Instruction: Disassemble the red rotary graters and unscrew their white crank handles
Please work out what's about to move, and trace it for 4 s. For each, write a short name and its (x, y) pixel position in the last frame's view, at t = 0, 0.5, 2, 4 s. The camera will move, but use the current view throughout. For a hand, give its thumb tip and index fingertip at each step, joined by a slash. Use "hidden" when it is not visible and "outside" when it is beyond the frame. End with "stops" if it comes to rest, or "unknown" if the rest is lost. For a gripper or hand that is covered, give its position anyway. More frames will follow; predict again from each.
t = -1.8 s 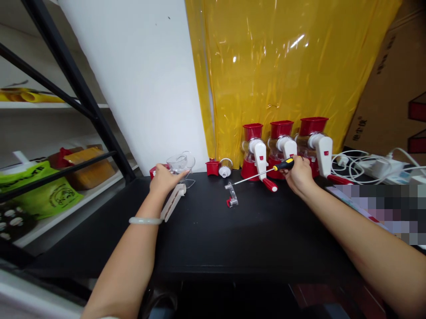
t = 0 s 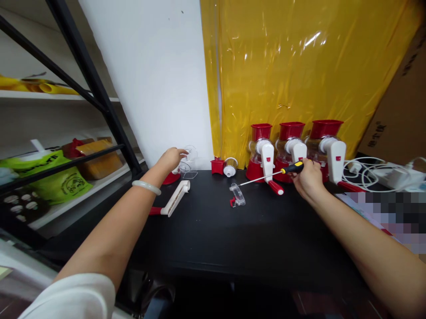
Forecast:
left hand: (162, 158)/(164, 158) (176, 159)/(176, 153) (210, 204)/(211, 196) unknown

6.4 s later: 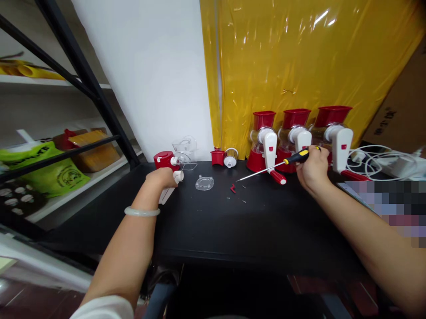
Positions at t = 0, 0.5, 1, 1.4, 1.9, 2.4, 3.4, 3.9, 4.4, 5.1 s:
black and yellow screwdriver: (284, 162) (285, 163) (284, 164) (286, 164) (292, 161) (293, 165) (268, 182) (261, 194) (268, 197) (283, 199)
clear round suction pad: (204, 183) (209, 184) (199, 181) (198, 181) stops
red food pusher: (264, 119) (264, 119) (264, 119) (264, 119) (264, 119) (264, 119) (264, 119) (268, 119) (265, 119) (267, 108)
white crank handle with red grip: (270, 154) (270, 154) (270, 154) (270, 154) (270, 154) (270, 154) (270, 154) (271, 160) (265, 163) (254, 155)
left hand: (154, 190)/(149, 185) (187, 194)/(189, 188) (175, 189)/(179, 184) (189, 185)/(193, 180) (224, 208)/(229, 195) (218, 201)/(221, 204) (211, 164)/(213, 157) (258, 133)/(230, 113) (251, 140)/(227, 120) (249, 133)/(233, 114)
right hand: (287, 151)/(290, 151) (287, 152)/(290, 151) (285, 151)/(291, 150) (290, 150)/(297, 148) (287, 150)/(298, 146) (283, 151)/(293, 145) (234, 190)/(235, 186) (248, 219)/(230, 202) (261, 221)/(236, 200) (258, 215)/(250, 210)

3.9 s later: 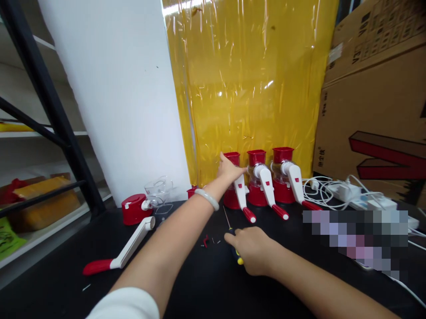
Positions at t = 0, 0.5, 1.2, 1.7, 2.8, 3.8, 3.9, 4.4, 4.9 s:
black and yellow screwdriver: (232, 236) (238, 238) (249, 240) (268, 241) (253, 239) stops
red rotary grater with clear housing: (233, 186) (233, 186) (231, 180) (212, 193) (216, 200) (211, 205) (210, 205) (207, 207) (206, 208)
red food pusher: (232, 159) (230, 159) (229, 151) (214, 161) (222, 168) (218, 173) (217, 171) (217, 170) (220, 151)
white crank handle with red grip: (241, 195) (237, 198) (225, 192) (186, 199) (191, 202) (186, 209) (186, 209) (182, 210) (183, 207)
perforated metal grater drum: hidden hidden hidden (213, 179) (215, 185) (213, 192) (213, 192) (210, 194) (208, 191)
left hand: (224, 173)/(199, 156) (220, 178)/(199, 161) (217, 173)/(202, 157) (186, 189)/(191, 164) (191, 197)/(196, 177) (190, 198)/(195, 177) (190, 198)/(194, 177) (189, 200)/(194, 178) (192, 177)/(186, 149)
right hand: (225, 267)/(207, 247) (237, 268)/(212, 244) (232, 262)/(225, 256) (254, 259)/(249, 258) (205, 169)/(198, 160) (194, 176)/(195, 162) (194, 176)/(196, 161) (193, 173)/(197, 159) (196, 165)/(201, 150)

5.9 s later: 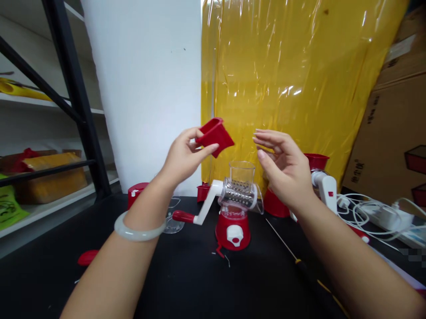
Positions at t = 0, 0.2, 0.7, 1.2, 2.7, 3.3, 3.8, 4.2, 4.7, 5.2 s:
red rotary grater with clear housing: (235, 214) (235, 214) (235, 214) (235, 214) (239, 216) (241, 219) stops
red food pusher: (215, 136) (196, 160) (201, 195) (202, 196) hidden hidden hidden hidden hidden hidden
white crank handle with red grip: (205, 208) (205, 208) (205, 208) (205, 208) (204, 214) (208, 211) (210, 214) stops
perforated metal grater drum: (240, 194) (240, 194) (240, 194) (240, 194) (245, 196) (245, 200) stops
left hand: (194, 151)/(184, 150) (175, 170)/(168, 168) (175, 214)/(172, 207) (178, 214)/(176, 208) (196, 188)/(196, 189) stops
right hand: (235, 158)/(232, 141) (232, 158)/(229, 148) (221, 168)/(217, 161) (220, 168)/(217, 163) (222, 208)/(216, 200) (222, 208)/(219, 201) stops

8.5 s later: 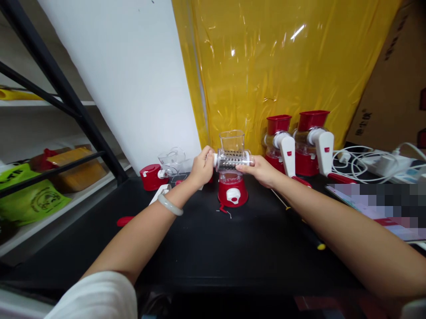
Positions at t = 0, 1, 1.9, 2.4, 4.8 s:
white crank handle with red grip: (204, 173) (205, 173) (206, 174) hidden (191, 212)
right hand: (212, 172)/(208, 167) (212, 172)/(209, 167) (212, 172)/(209, 166) (220, 167)/(217, 162) unknown

